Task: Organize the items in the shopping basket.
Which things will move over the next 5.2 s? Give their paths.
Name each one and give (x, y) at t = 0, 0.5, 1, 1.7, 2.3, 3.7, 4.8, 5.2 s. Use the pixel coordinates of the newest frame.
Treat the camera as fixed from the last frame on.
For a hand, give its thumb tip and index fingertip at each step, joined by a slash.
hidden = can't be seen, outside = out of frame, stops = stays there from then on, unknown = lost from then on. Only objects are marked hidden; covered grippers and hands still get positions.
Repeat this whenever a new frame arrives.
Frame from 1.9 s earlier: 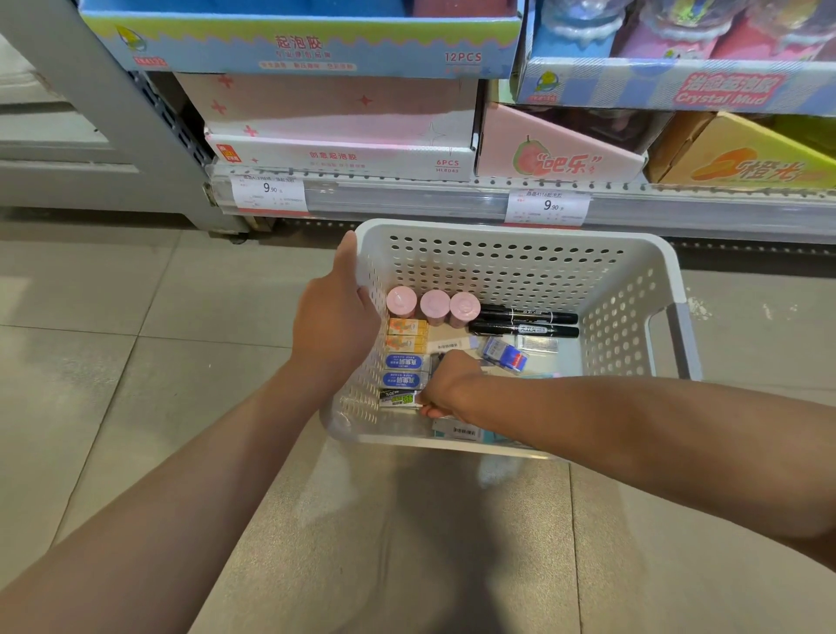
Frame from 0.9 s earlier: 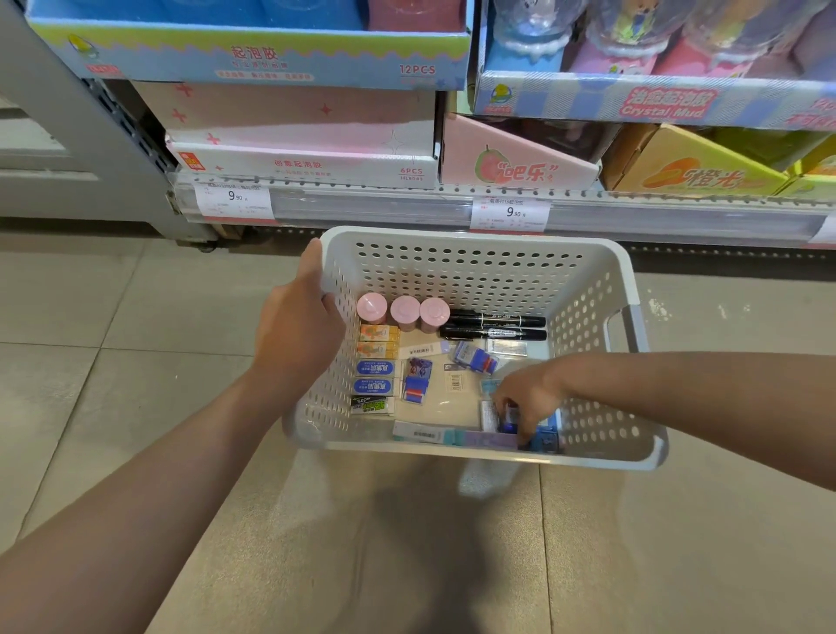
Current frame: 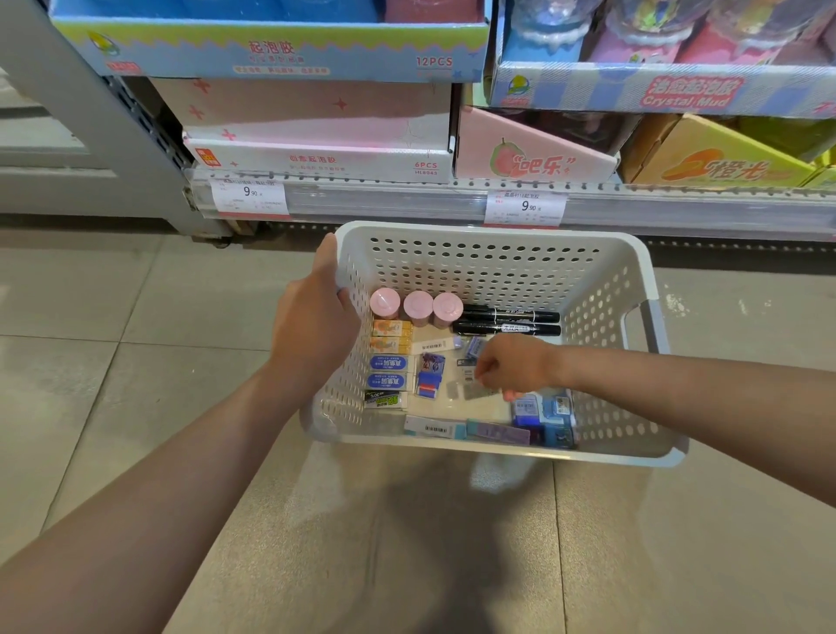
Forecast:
green and black eraser: (461, 393) (436, 382) (422, 405) (382, 421) stops
right hand: (481, 377)/(480, 381) (444, 396)/(427, 388) (418, 410)/(405, 402) (399, 421)/(422, 402) (443, 421)/(448, 410) (501, 371)/(488, 384) (554, 434)/(549, 425) (489, 390)/(479, 376)

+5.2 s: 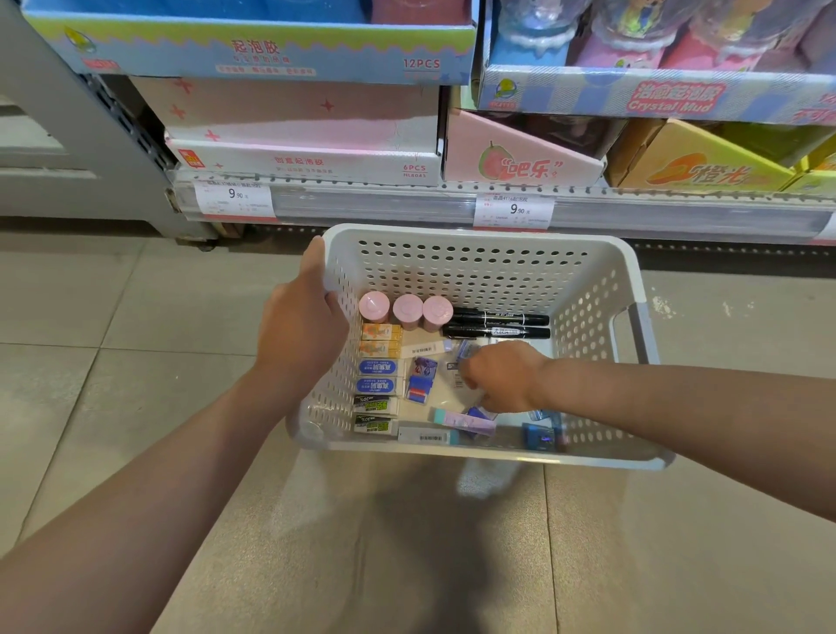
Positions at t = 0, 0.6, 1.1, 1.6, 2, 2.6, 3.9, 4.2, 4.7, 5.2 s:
green and black eraser: (510, 346) (510, 346) (510, 346) (490, 354) (448, 369) (387, 418) (373, 428) stops
long purple eraser with teal tip: (428, 437) (428, 437) (428, 437) (428, 437) (428, 437) (428, 437) (428, 437) (412, 434) (431, 396) (450, 375)
right hand: (479, 393)/(470, 380) (488, 406)/(454, 389) (522, 377)/(506, 335) (500, 368)/(511, 369) (452, 364)/(435, 353) (405, 426)/(395, 406) (433, 422)/(420, 416) (427, 433)/(429, 430) (443, 396)/(435, 399) (457, 382)/(462, 385)

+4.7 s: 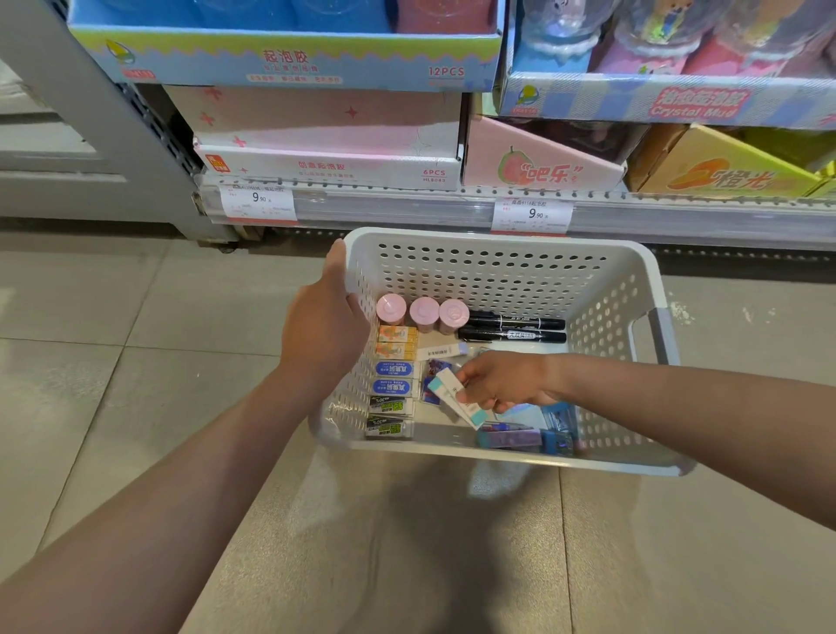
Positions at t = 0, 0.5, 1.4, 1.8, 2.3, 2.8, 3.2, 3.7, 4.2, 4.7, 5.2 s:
long purple eraser with teal tip: (457, 397) (472, 376) (466, 387) (457, 417) (451, 419) (428, 412) stops
long purple eraser with teal tip: hidden hidden hidden hidden hidden hidden hidden (502, 402) (502, 402) (500, 406) (461, 391)
blue eraser with red stripe: (434, 374) (434, 374) (434, 374) (434, 374) (434, 374) (434, 374) (435, 386) (453, 374) (546, 372) stops
right hand: (459, 398)/(451, 401) (472, 385)/(478, 388) (459, 385)/(451, 389) (449, 430)/(453, 426) (449, 410)/(451, 416) (427, 408)/(436, 408) (451, 383)/(424, 362) (457, 369)/(444, 345) (550, 367)/(539, 356) (512, 380)/(475, 381) (462, 378)/(463, 374)

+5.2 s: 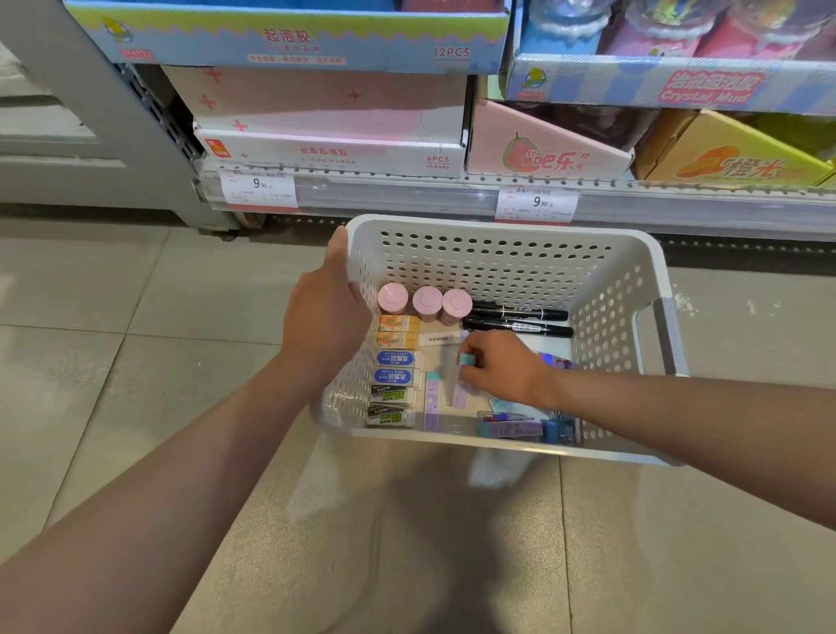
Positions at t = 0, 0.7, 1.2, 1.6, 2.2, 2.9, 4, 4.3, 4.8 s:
long purple eraser with teal tip: (462, 380) (437, 400) stops
long pink eraser with teal tip: (443, 339) (443, 339) (443, 339) (432, 339) (436, 348) (446, 360) (453, 403) stops
long lilac-pink eraser with teal tip: (511, 429) (511, 429) (511, 429) (511, 429) (511, 429) (511, 429) (511, 429) (511, 429) (495, 415)
right hand: (463, 368)/(464, 364) (430, 394)/(436, 372) (438, 388)/(436, 371) (459, 349)/(444, 339) (461, 343)/(465, 350) (468, 351)/(472, 367) (455, 376)/(439, 367) (462, 386)/(444, 370) (509, 414)/(483, 405)

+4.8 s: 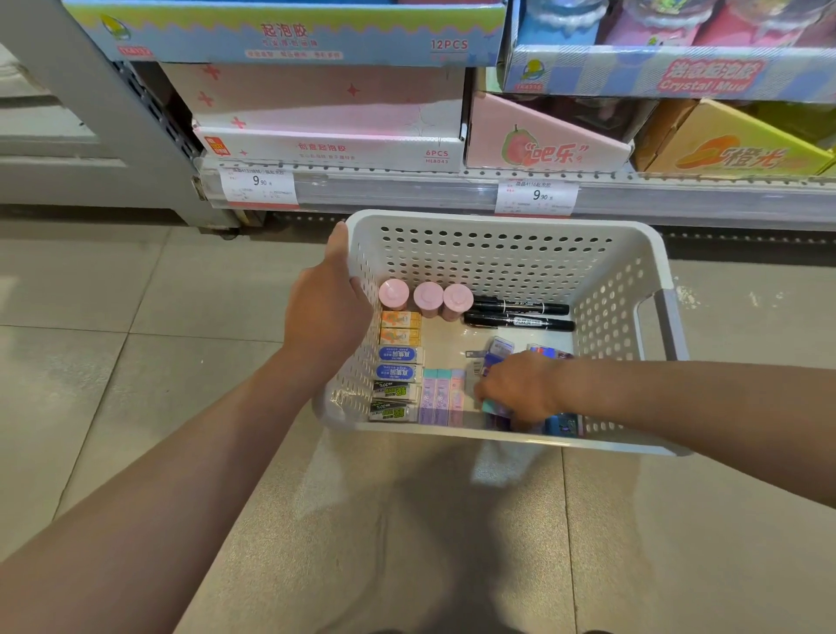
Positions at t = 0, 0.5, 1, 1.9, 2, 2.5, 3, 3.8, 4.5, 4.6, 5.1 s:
long lilac-pink eraser with teal tip: (498, 409) (497, 385) (470, 397) stops
long light blue eraser: (522, 390) (522, 390) (522, 390) (522, 390) (522, 390) (522, 390) (522, 390) (523, 405) (500, 391) (498, 391) (485, 398)
blue eraser with red stripe: hidden (514, 419) (514, 419) (514, 419) (514, 419) (503, 417) (503, 356) (503, 348) stops
right hand: (511, 407)/(485, 399) (489, 365)/(496, 373) (474, 374)/(472, 363) (484, 365)/(475, 365) (497, 396)/(493, 387) (508, 413)/(499, 404) (512, 347)/(506, 334) (532, 382)/(527, 381) (495, 385)/(494, 371) (492, 380)/(490, 374) (480, 386)/(482, 376)

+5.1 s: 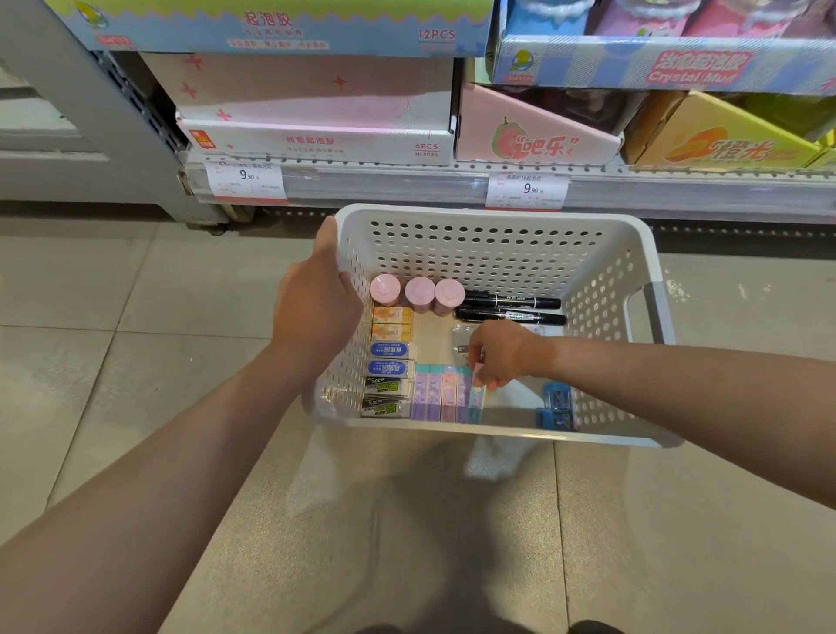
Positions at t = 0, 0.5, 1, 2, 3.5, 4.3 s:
right hand: (472, 381)/(474, 371) (485, 365)/(481, 358) (479, 374)/(471, 358) (568, 383)/(546, 377) (501, 364)/(502, 360) (512, 380)/(515, 370)

